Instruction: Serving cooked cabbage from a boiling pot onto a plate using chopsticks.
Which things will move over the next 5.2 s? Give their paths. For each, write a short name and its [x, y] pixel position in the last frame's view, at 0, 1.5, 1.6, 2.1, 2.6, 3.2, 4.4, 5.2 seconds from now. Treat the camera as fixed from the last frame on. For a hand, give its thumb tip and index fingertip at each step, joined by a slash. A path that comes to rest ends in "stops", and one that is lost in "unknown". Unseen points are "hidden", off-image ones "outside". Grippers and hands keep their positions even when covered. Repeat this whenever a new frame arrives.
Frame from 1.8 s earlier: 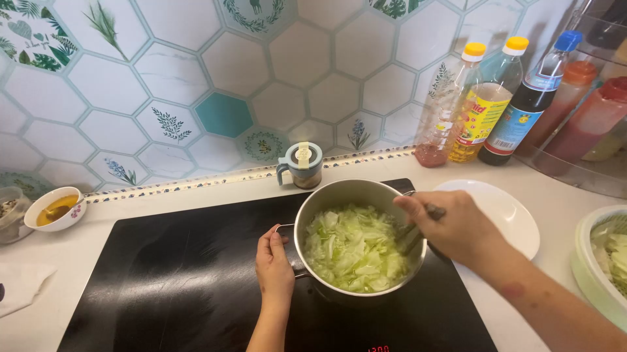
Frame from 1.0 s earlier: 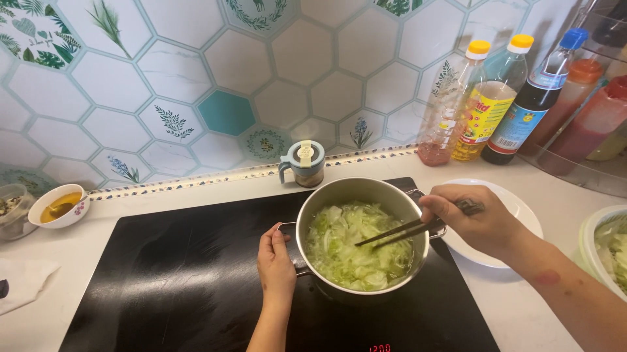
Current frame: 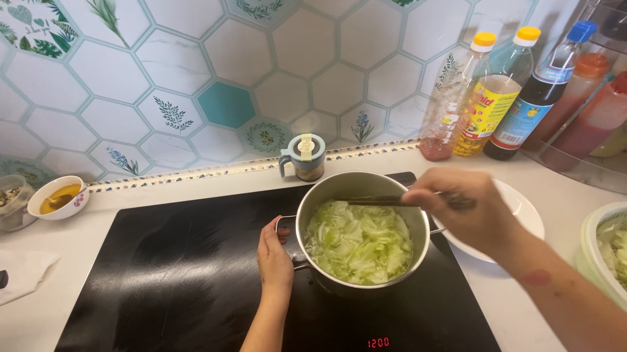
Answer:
pair of dark chopsticks: [404, 201] [382, 211] [382, 227] [402, 241] [425, 200] [422, 219] [413, 216] [394, 223]
right hand: [411, 199]/[412, 199] [391, 217]/[390, 216] [385, 233]/[386, 229] [411, 232]/[409, 234] [447, 173]/[436, 180] [437, 196]/[433, 210] [424, 198]/[420, 207] [405, 207]/[402, 215]

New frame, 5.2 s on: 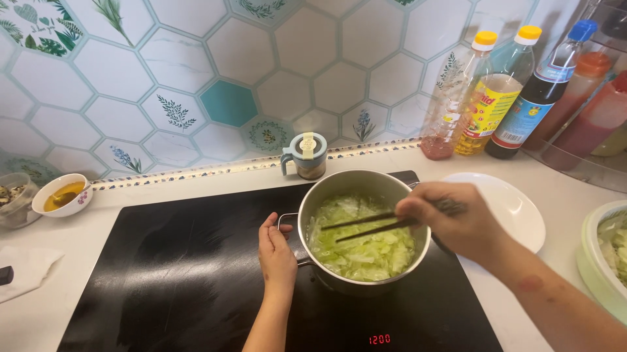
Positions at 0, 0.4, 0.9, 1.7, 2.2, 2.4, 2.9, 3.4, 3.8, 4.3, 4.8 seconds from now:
pair of dark chopsticks: [395, 221] [414, 208] [470, 184] [521, 149] [533, 133] [584, 92] [516, 142] [385, 215] [406, 198] [470, 166] [487, 167]
white plate: [489, 217] [489, 217] [489, 217] [485, 216] [505, 216] [571, 222] [329, 211] [248, 226] [249, 227] [254, 223] [264, 223]
clump of cooked cabbage: hidden hidden hidden hidden hidden hidden hidden hidden [340, 208] [362, 176] [374, 178]
left hand: [272, 227]/[277, 215] [273, 228]/[279, 216] [370, 248]/[388, 237] [473, 248]/[453, 240] [487, 243]/[462, 228] [528, 248]/[496, 229] [286, 247]/[270, 238] [216, 268]/[197, 262] [219, 270]/[197, 264] [226, 264]/[203, 259] [235, 263]/[216, 257]
right hand: [406, 206]/[403, 213] [434, 185]/[423, 192] [558, 134]/[507, 169] [613, 124]/[581, 145] outside/[586, 127] outside [562, 129]/[537, 132] [381, 216]/[374, 205] [418, 173]/[408, 193] [528, 129]/[481, 162] [543, 130]/[497, 163]

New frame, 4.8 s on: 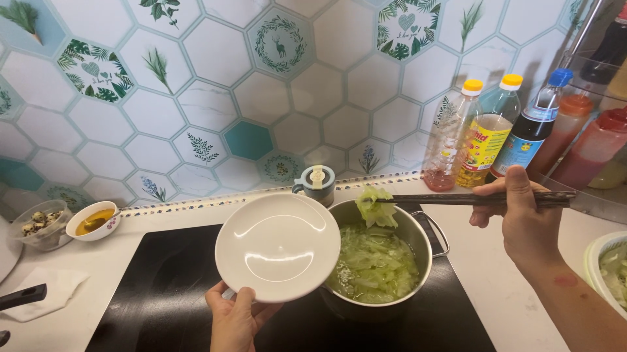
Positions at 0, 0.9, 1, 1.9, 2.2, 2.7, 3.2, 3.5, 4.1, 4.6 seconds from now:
pair of dark chopsticks: [474, 199] [368, 202] [380, 189] [403, 242] [426, 233] [458, 207] [463, 204] [464, 203] [382, 217] [385, 239]
white plate: [277, 247] [297, 249] [295, 249] [264, 250] [263, 249] [265, 247] [268, 246] [274, 245] [309, 242] [299, 243]
clump of cooked cabbage: [376, 207] [289, 242] [294, 236] [267, 238] [266, 236] [269, 234] [272, 233] [276, 232] [310, 235] hidden
clump of cooked cabbage: hidden hidden hidden hidden [364, 249] [374, 221] [376, 220] [377, 217] [286, 213] [289, 248]
left hand: [250, 284]/[232, 279] [264, 283]/[250, 279] [262, 283]/[249, 279] [235, 289]/[219, 286] [234, 289]/[217, 286] [237, 285]/[220, 282] [240, 283]/[224, 280] [245, 283]/[229, 280] [276, 275]/[262, 271] [268, 275]/[252, 273]
right hand: [517, 169]/[483, 196] [384, 189]/[377, 190] [401, 174]/[391, 179] [400, 240]/[394, 239] [440, 208]/[430, 228] [490, 176]/[465, 200] [495, 172]/[470, 198] [498, 170]/[472, 198] [387, 215]/[385, 218] [395, 245]/[386, 233]

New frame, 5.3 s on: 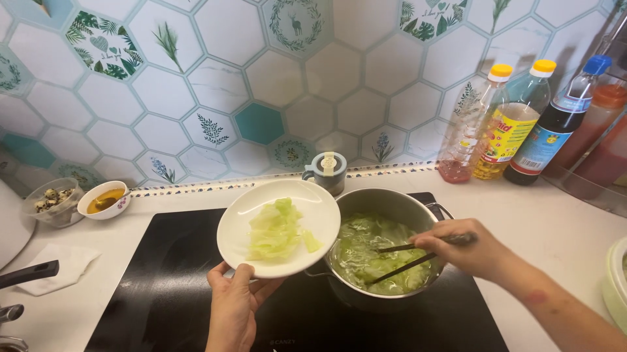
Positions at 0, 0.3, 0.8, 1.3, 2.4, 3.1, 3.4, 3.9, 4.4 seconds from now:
pair of dark chopsticks: [421, 251] [440, 241] [478, 207] [497, 174] [407, 190] [467, 178] [416, 214] [387, 236] [447, 225]
white plate: [278, 229] [277, 228] [278, 227] [281, 227] [317, 224] [287, 232] [282, 242] stops
clump of cooked cabbage: hidden [375, 257] [388, 220] [395, 191] [324, 222] [296, 226] [292, 238] stops
left hand: [252, 263]/[236, 260] [247, 264]/[232, 261] [249, 262]/[233, 259] [253, 260]/[236, 259] [281, 257]/[268, 251] [255, 267]/[240, 261] [245, 276]/[235, 270] [238, 275]/[231, 268] [238, 271]/[232, 263]
right hand: [424, 240]/[417, 242] [460, 205]/[443, 234] [542, 165]/[501, 199] [585, 125]/[530, 170] [447, 159]/[425, 179] [494, 164]/[478, 167] [437, 193]/[422, 203] [384, 216]/[384, 227] [464, 190]/[444, 218]

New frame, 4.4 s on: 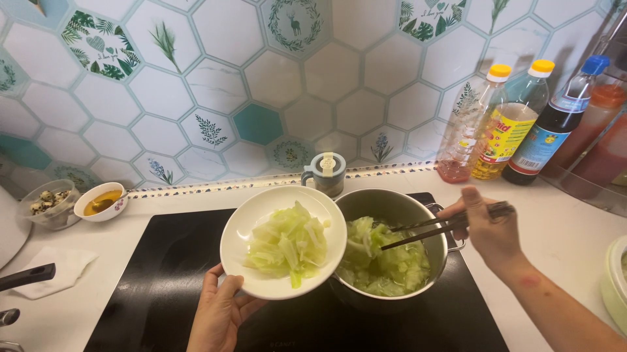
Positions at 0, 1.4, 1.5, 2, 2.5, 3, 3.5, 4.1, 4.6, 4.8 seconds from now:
pair of dark chopsticks: [449, 224] [522, 181] [522, 181] [528, 175] [473, 156] [405, 175] [392, 174] [406, 184] [461, 219] [444, 226]
white plate: [283, 242] [295, 241] [296, 241] [309, 241] [345, 232] [356, 239] [362, 241] [336, 237] [280, 234] [284, 237]
clump of cooked cabbage: [292, 240] [305, 238] [306, 238] [319, 238] hidden hidden hidden hidden hidden hidden
clump of cooked cabbage: [370, 242] [400, 198] [400, 198] [402, 193] [341, 190] [332, 226] [338, 232] [312, 233] [257, 232] [261, 236]
left hand: [239, 273]/[233, 264] [250, 270]/[240, 259] [251, 270]/[242, 259] [265, 267]/[253, 256] [305, 259]/[290, 245] [318, 267]/[301, 249] [321, 267]/[305, 248] [297, 265]/[283, 255] [242, 267]/[230, 256] [244, 270]/[233, 260]
right hand: [466, 190]/[445, 217] [585, 131]/[536, 172] [583, 132]/[534, 174] [594, 122]/[535, 171] [545, 91]/[495, 144] [419, 130]/[413, 163] [430, 122]/[407, 157] [439, 148]/[423, 164] [459, 190]/[455, 204] [425, 209]/[431, 223]

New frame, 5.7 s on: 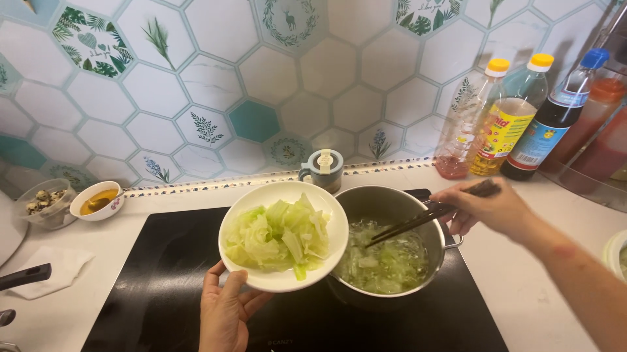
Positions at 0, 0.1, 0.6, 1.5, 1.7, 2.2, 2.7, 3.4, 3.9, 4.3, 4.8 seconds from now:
pair of dark chopsticks: [433, 212] [448, 205] [432, 250] [510, 168] [515, 163] [513, 154] [395, 163] [474, 157] [413, 243] [405, 245] [448, 209]
white plate: [283, 237] [281, 237] [281, 238] [283, 236] [284, 236] [297, 242] [346, 255] [294, 242] [279, 237] stops
clump of cooked cabbage: [260, 236] [258, 236] [258, 237] [259, 234] [260, 234] [273, 238] hidden hidden hidden hidden hidden
clump of cooked cabbage: hidden hidden [378, 265] [391, 187] [392, 183] [385, 180] [322, 215] [280, 210] [266, 205] stops
small clump of cooked cabbage: hidden hidden hidden hidden hidden hidden hidden hidden hidden [357, 255] [366, 218]
left hand: [243, 271]/[232, 260] [241, 268]/[231, 262] [242, 273]/[231, 264] [240, 266]/[229, 258] [241, 266]/[230, 258] [252, 272]/[243, 259] [292, 282]/[283, 263] [250, 274]/[240, 261] [234, 274]/[225, 261] stops
right hand: [453, 185]/[440, 199] [450, 183]/[441, 189] [433, 229]/[425, 244] [593, 116]/[535, 167] [601, 110]/[538, 164] [601, 96]/[540, 155] [420, 110]/[407, 151] [491, 133]/[474, 140] [405, 228]/[397, 233] [409, 224]/[401, 241] [494, 171]/[458, 204]

